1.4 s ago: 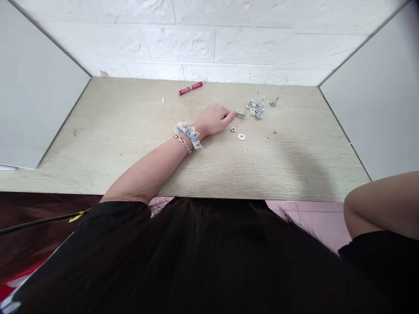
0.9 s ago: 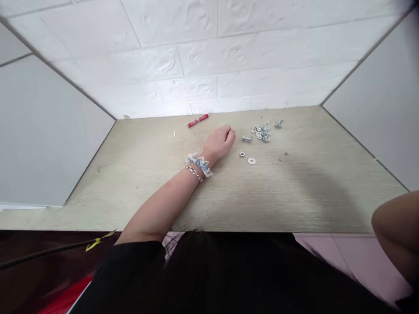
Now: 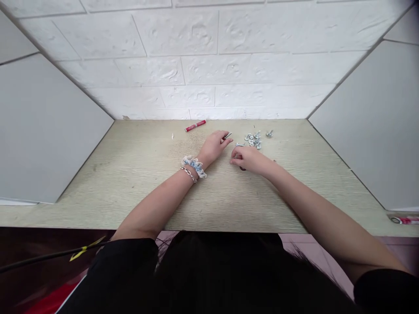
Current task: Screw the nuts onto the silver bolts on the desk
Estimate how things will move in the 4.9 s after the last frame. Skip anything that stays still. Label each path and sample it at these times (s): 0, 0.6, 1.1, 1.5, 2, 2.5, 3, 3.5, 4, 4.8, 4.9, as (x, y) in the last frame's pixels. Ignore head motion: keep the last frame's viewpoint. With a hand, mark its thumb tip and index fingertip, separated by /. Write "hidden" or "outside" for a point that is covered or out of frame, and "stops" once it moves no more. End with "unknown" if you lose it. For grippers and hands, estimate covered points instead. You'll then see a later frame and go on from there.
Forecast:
silver bolt: (227, 136) (228, 137) (232, 144) (231, 144) (232, 144) (232, 145) (232, 145) (234, 145) (234, 143) (229, 138) (230, 140)
silver hex nut: (236, 154) (236, 148) (236, 142) (235, 142) (235, 142) (235, 143) (236, 144) (236, 145) (238, 143) (233, 136) (233, 139)
left hand: (231, 140)/(230, 136) (231, 141)/(230, 141) (236, 147)/(235, 146) (235, 146)/(235, 146) (234, 147)/(232, 149) (235, 149)/(232, 150) (235, 149)/(232, 150) (236, 148)/(234, 147) (236, 147)/(234, 146) (230, 141)/(229, 143) (230, 142)/(230, 143)
right hand: (231, 161)/(233, 161) (236, 159)/(233, 159) (236, 142)/(236, 140) (236, 143)/(234, 141) (236, 143)/(230, 141) (237, 146)/(230, 142) (237, 146)/(230, 143) (237, 142)/(236, 145) (236, 133)/(241, 147) (236, 142)/(234, 139) (236, 142)/(233, 136)

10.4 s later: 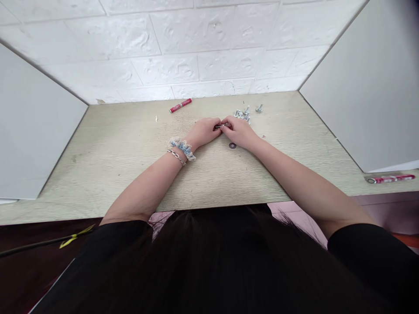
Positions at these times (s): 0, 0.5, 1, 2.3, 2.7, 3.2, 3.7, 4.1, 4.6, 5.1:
right hand: (222, 128)/(220, 128) (223, 128)/(220, 128) (223, 128)/(220, 128) (223, 127)/(220, 127) (224, 114)/(227, 130) (225, 125)/(220, 120) (224, 122)/(226, 128) (223, 121)/(228, 130) (226, 126)/(223, 121) (223, 127)/(222, 124)

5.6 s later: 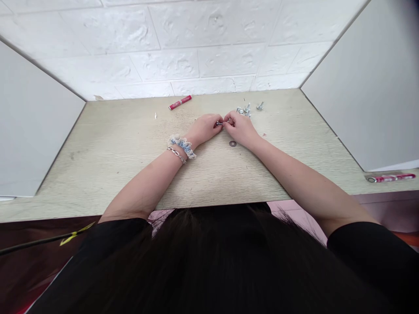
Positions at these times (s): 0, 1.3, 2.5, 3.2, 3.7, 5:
right hand: (225, 124)/(224, 125) (224, 128)/(222, 129) (225, 128)/(221, 129) (225, 120)/(224, 119) (225, 111)/(231, 127) (224, 115)/(225, 121)

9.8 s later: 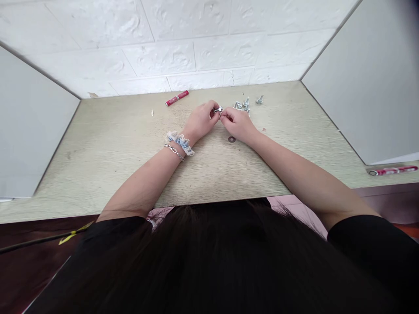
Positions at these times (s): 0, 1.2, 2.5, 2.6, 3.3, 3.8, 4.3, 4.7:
silver bolt: (217, 110) (218, 111) (216, 118) (217, 118) hidden hidden hidden hidden
left hand: (218, 113)/(219, 112) (219, 113)/(219, 113) (219, 121)/(219, 124) stops
right hand: (221, 117)/(222, 122) (222, 114)/(220, 112) (222, 119)/(218, 121) (222, 119)/(219, 121) (220, 120)/(219, 125) stops

